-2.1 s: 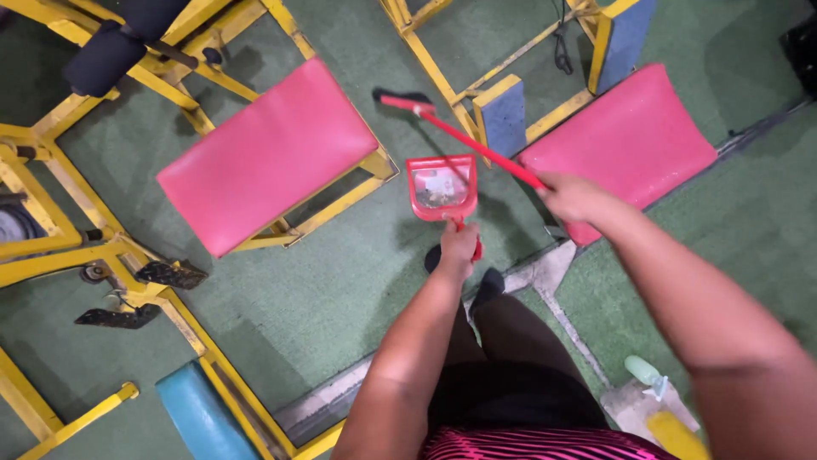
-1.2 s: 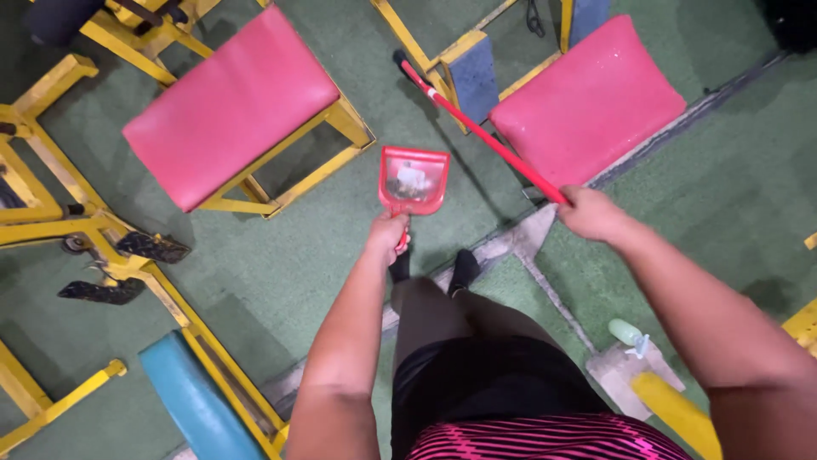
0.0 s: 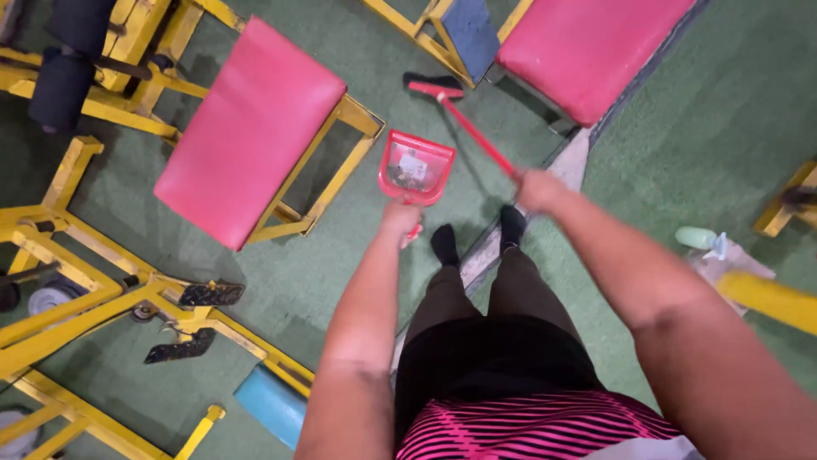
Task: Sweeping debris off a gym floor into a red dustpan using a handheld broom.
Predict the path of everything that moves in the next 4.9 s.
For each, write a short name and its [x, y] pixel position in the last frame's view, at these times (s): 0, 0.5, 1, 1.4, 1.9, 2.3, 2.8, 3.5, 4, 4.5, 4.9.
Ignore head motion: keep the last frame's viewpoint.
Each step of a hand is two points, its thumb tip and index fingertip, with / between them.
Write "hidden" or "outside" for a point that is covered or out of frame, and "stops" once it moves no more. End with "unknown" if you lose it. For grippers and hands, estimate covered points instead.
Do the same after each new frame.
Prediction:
red long-handled dustpan: [415, 170] [415, 170] [415, 174] [411, 194] [412, 196] [412, 197] [403, 208] [351, 258] stops
red broom with black bristles: [468, 128] [479, 125] [485, 177] [505, 138] [490, 187] [459, 136] [465, 210] [455, 196] [433, 245] [423, 234] [433, 229]
left hand: [421, 208]/[420, 202] [427, 205]/[424, 203] [409, 213]/[409, 206] [407, 231]/[406, 230] [426, 232]/[421, 223] [421, 234]/[416, 223] [397, 247]/[397, 241] [346, 299]/[346, 284] [357, 290]/[358, 281] [353, 290]/[355, 284] [325, 305]/[323, 290]
right hand: [519, 193]/[515, 177] [551, 194]/[544, 166] [573, 237]/[566, 212] [546, 199]/[547, 182] [578, 246]/[569, 223] [508, 192]/[507, 179] [545, 298]/[547, 273] [469, 246]/[481, 250] [491, 321]/[490, 307] [466, 311]/[467, 288] [496, 298]/[495, 271]

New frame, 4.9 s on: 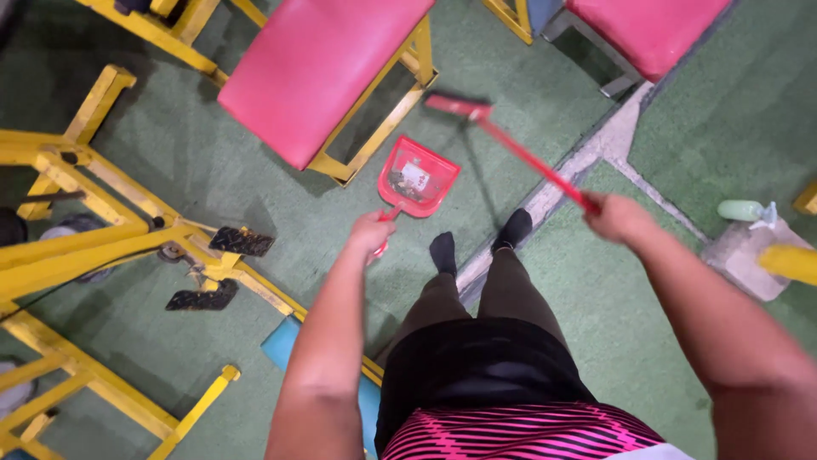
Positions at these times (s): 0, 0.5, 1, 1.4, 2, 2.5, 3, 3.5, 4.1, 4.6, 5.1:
red long-handled dustpan: [417, 179] [400, 190] [400, 191] [403, 190] [388, 220] [357, 235] [334, 258] [313, 274] [349, 263] [363, 263] [426, 257]
red broom with black bristles: [517, 148] [463, 189] [525, 122] [477, 191] [531, 121] [419, 227] [461, 197] [375, 279] [493, 224] [435, 292] [517, 265]
left hand: [393, 226]/[389, 213] [398, 227]/[397, 222] [404, 226]/[403, 223] [405, 226]/[404, 220] [349, 282]/[343, 261] [344, 276]/[343, 270] [302, 301]/[305, 290] [306, 305]/[305, 302] [320, 304]/[322, 284] [342, 298]/[343, 281] [406, 300]/[405, 274]
right hand: [585, 218]/[582, 194] [512, 239]/[518, 239] [574, 189]/[569, 170] [555, 254]/[536, 227] [599, 175]/[596, 151] [482, 287]/[482, 279] [520, 260]/[520, 237] [427, 320]/[442, 324] [526, 297]/[536, 282] [499, 369]/[501, 348] [535, 353]/[536, 336]

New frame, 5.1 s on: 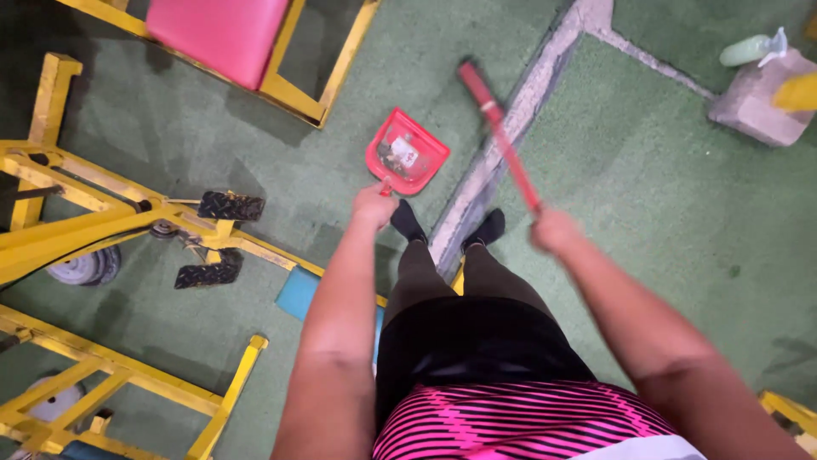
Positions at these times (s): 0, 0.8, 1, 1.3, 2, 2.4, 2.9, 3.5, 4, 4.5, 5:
red long-handled dustpan: [406, 153] [544, 140] [589, 134] [621, 134] [692, 112] [716, 73] [742, 64] outside outside outside [815, 115]
red broom with black bristles: [503, 141] [652, 167] [710, 180] [711, 191] [729, 192] [752, 173] [714, 157] outside [808, 204] outside [781, 201]
left hand: [395, 202]/[389, 179] [485, 179]/[480, 155] [539, 174]/[535, 153] [604, 167]/[597, 161] [659, 122]/[648, 121] [678, 105]/[676, 90] [713, 81]/[702, 78] [779, 125]/[773, 125] [797, 148]/[785, 141] [795, 124]/[781, 116] [778, 116]/[771, 111]
right hand: [540, 225]/[539, 211] [715, 266]/[719, 239] [742, 272]/[750, 255] [696, 259]/[698, 252] [735, 299]/[740, 288] [713, 233]/[710, 234] [707, 252]/[714, 247] outside [799, 288]/[786, 277] outside [765, 276]/[761, 270]

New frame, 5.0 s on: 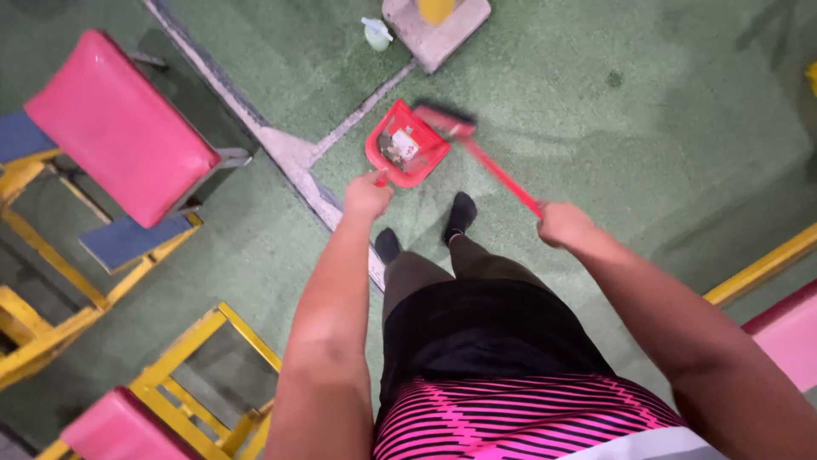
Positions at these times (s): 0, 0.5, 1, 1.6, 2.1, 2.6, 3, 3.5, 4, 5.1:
red long-handled dustpan: [405, 144] [353, 189] [307, 225] [303, 227] [298, 219] [305, 219] [367, 189] [467, 140] [477, 134] [466, 126]
red broom with black bristles: [488, 162] [443, 157] [377, 209] [404, 184] [400, 195] [378, 233] [512, 174] [651, 142] [547, 170] [585, 125]
left hand: [386, 190]/[386, 178] [292, 258]/[292, 238] [306, 264]/[304, 255] [294, 271]/[293, 254] [298, 268]/[297, 254] [292, 259]/[291, 243] [331, 227]/[329, 206] [437, 171]/[434, 159] [460, 158]/[456, 152] [425, 151]/[423, 134]
right hand: [548, 222]/[547, 209] [520, 226]/[519, 210] [424, 268]/[425, 254] [453, 249]/[456, 236] [479, 256]/[479, 246] [449, 285]/[450, 270] [584, 259]/[594, 247] [696, 209]/[696, 200] [612, 242]/[605, 228] [641, 211]/[640, 205]

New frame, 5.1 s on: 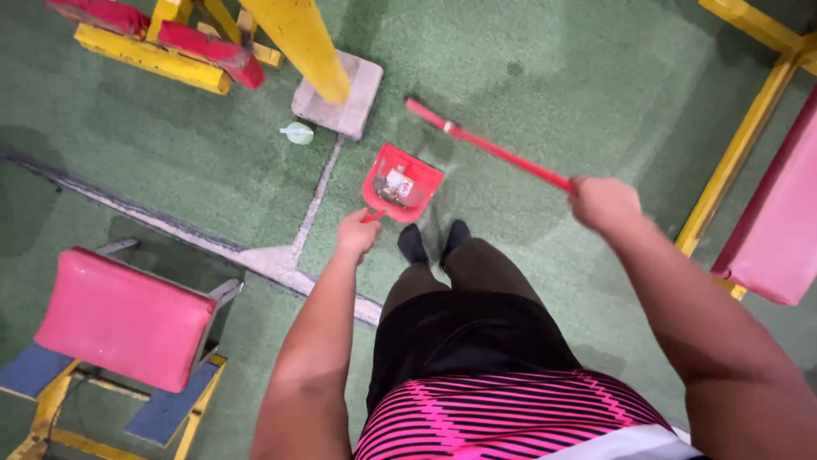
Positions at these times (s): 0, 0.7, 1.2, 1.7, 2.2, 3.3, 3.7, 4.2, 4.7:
red long-handled dustpan: [401, 185] [400, 150] [401, 147] [401, 145] [418, 133] [432, 98] [432, 99] [424, 93] [419, 87]
red broom with black bristles: [492, 148] [477, 79] [480, 103] [459, 115] [518, 49] [509, 11] [481, 86] [470, 21] [471, 29]
left hand: [376, 223]/[369, 208] [399, 183]/[389, 178] [404, 174]/[397, 170] [403, 175]/[390, 169] [409, 160]/[402, 158] [437, 118]/[428, 117] [438, 113]/[430, 114] [430, 118]/[419, 114] [428, 110]/[421, 108]
right hand: [572, 198]/[570, 191] [519, 131]/[520, 134] [568, 133]/[560, 130] [523, 155]/[522, 155] [602, 79]/[592, 73] [561, 60]/[558, 62] [564, 113]/[553, 111] [514, 78]/[517, 80] [555, 48]/[544, 50]

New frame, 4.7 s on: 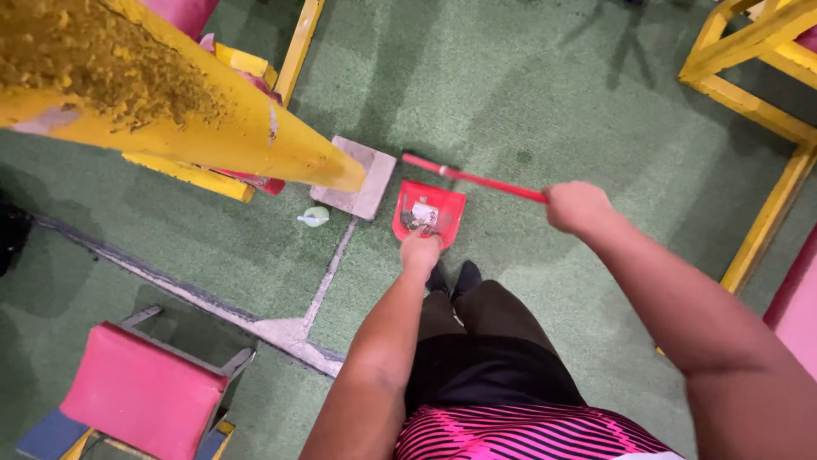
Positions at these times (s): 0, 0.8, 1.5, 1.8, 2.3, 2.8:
red long-handled dustpan: [428, 215] [446, 198] [485, 150] [479, 151] [481, 148] [471, 126]
red broom with black bristles: [476, 180] [516, 158] [546, 121] [561, 103] [522, 116] [561, 32]
left hand: [435, 238]/[430, 232] [440, 231]/[436, 222] [492, 183]/[472, 177] [490, 183]/[469, 178] [488, 186]/[476, 180] [457, 179]/[449, 171]
right hand: [555, 207]/[546, 203] [606, 170]/[598, 164] [606, 173]/[603, 173] [658, 125]/[642, 121] [570, 158]/[575, 164] [653, 48]/[647, 49]

